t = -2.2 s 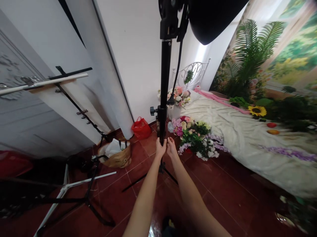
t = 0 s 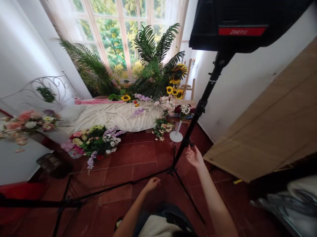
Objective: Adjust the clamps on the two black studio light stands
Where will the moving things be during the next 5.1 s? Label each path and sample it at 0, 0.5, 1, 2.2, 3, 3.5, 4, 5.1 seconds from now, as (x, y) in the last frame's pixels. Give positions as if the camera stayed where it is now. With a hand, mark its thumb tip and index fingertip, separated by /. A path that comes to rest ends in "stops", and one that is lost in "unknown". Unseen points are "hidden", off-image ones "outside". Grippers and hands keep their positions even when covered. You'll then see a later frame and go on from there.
black light stand with ZHEYU studio light: (201, 107) (197, 109) (197, 107) (197, 108) (196, 108) (199, 105) (201, 103) (192, 126)
left hand: (163, 179)/(160, 182) (194, 137)/(190, 132) (195, 132)/(193, 135) stops
right hand: (193, 145)/(190, 147) (195, 142)/(197, 145) (196, 142)/(197, 144) (199, 143)/(194, 146) (193, 151)/(192, 146) (201, 122)/(213, 115) (198, 107)/(204, 99) (187, 131)/(191, 128)

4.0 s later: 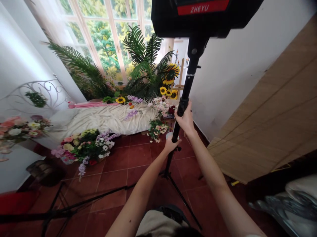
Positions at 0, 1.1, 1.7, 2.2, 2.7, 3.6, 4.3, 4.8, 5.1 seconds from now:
black light stand with ZHEYU studio light: (183, 105) (177, 130) (177, 131) (177, 130) (177, 131) (177, 130) (176, 133) (168, 142) (168, 142)
right hand: (176, 111)/(183, 102) (170, 137)/(175, 132) (179, 147)/(183, 144) (179, 150)/(181, 150) (181, 148)/(180, 153) (181, 147)/(179, 153) (180, 152)/(182, 149) (178, 156)/(181, 155) (174, 155)/(175, 159)

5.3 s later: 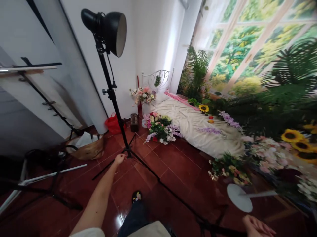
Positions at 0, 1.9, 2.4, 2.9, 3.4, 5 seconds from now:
left hand: (127, 155)/(127, 157) (119, 114)/(119, 116) (118, 113)/(118, 115) (119, 113)/(118, 116) (119, 113)/(119, 116) (119, 118)/(119, 118)

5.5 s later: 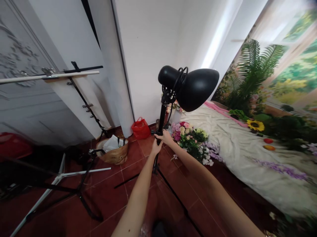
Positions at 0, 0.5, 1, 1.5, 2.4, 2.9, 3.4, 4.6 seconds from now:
right hand: (155, 134)/(157, 132) (165, 139)/(164, 139) (163, 135)/(164, 142) (162, 138)/(163, 135) (163, 137)/(166, 135) (163, 137)/(164, 142) (164, 137)/(164, 139) (166, 140)/(165, 146)

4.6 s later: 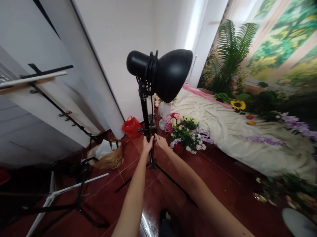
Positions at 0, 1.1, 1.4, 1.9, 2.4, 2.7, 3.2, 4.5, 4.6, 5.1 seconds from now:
right hand: (156, 137)/(155, 143) outside unknown

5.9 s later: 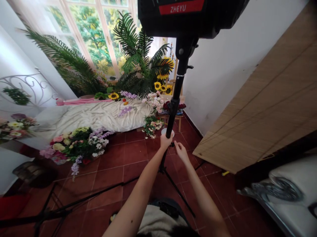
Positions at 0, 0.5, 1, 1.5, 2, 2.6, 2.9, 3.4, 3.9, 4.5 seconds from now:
black light stand with ZHEYU studio light: (174, 107) (174, 107) (174, 106) (174, 106) (174, 106) (175, 106) (174, 107) (181, 104) (181, 104) hidden
left hand: (173, 133)/(171, 137) (174, 134)/(171, 138) (173, 133)/(171, 138) (173, 134)/(171, 138) (174, 133)/(171, 138) (174, 135)/(171, 138) (173, 137)/(172, 136) (126, 181)/(125, 183) outside outside

